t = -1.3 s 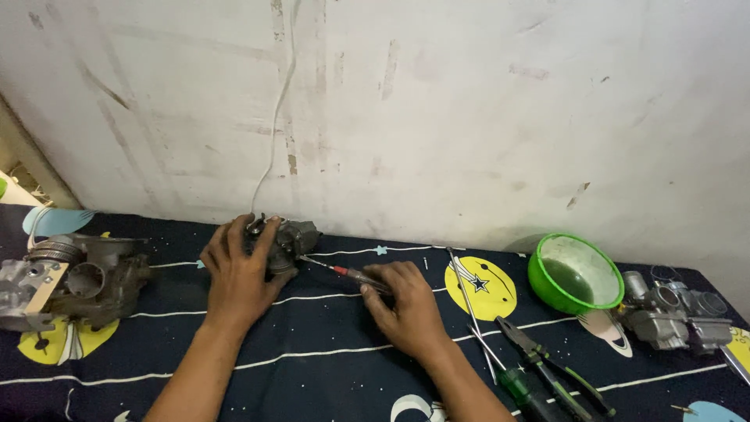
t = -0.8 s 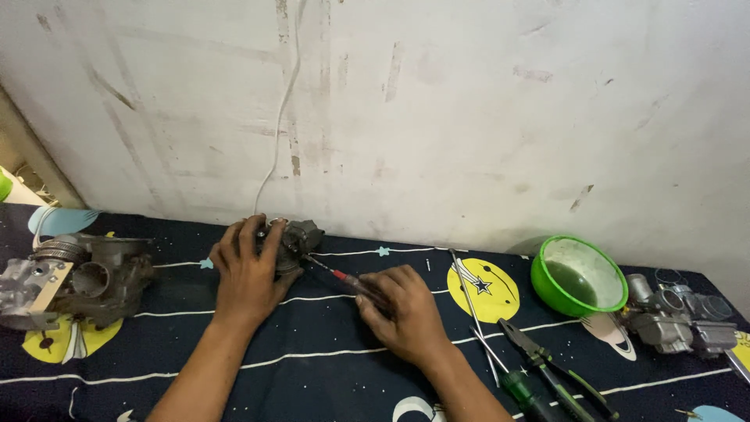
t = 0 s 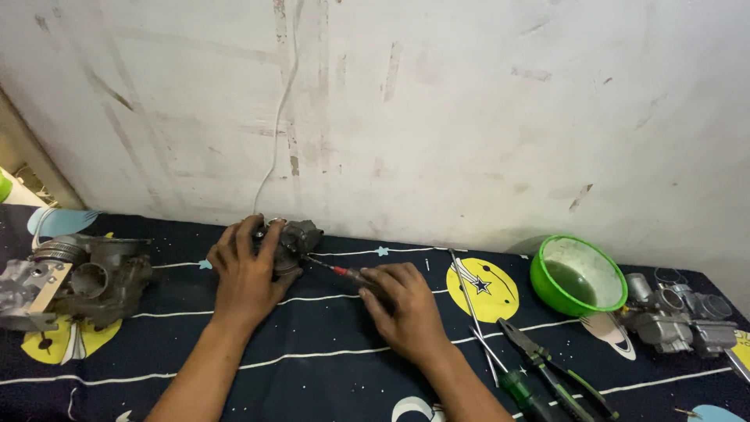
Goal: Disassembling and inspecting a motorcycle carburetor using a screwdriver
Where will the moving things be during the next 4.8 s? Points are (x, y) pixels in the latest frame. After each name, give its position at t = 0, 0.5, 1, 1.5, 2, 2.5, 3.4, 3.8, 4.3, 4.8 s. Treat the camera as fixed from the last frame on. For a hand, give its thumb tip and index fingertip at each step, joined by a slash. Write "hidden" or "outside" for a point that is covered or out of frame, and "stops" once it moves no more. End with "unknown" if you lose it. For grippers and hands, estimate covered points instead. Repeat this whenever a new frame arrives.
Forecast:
right hand: (362, 292)/(363, 270) (367, 290)/(357, 276) (363, 288)/(368, 261) (360, 288)/(365, 268) (361, 283)/(368, 268) (357, 286)/(364, 269) (367, 284)/(373, 258) (362, 288)/(368, 261) (363, 293)/(359, 267) (364, 285)/(369, 262)

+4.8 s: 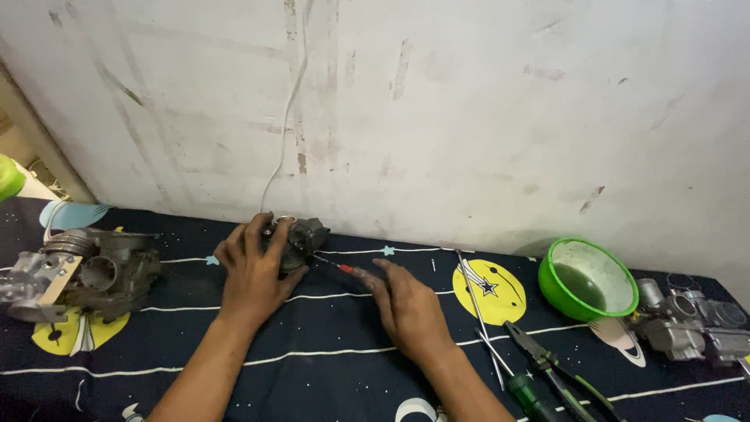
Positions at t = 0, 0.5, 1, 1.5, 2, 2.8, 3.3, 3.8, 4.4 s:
right hand: (370, 285)/(375, 262) (369, 289)/(373, 267) (366, 291)/(366, 265) (365, 287)/(372, 269) (369, 287)/(358, 265) (363, 287)/(369, 266) (359, 293)/(364, 263) (360, 288)/(369, 274) (358, 293)/(368, 286)

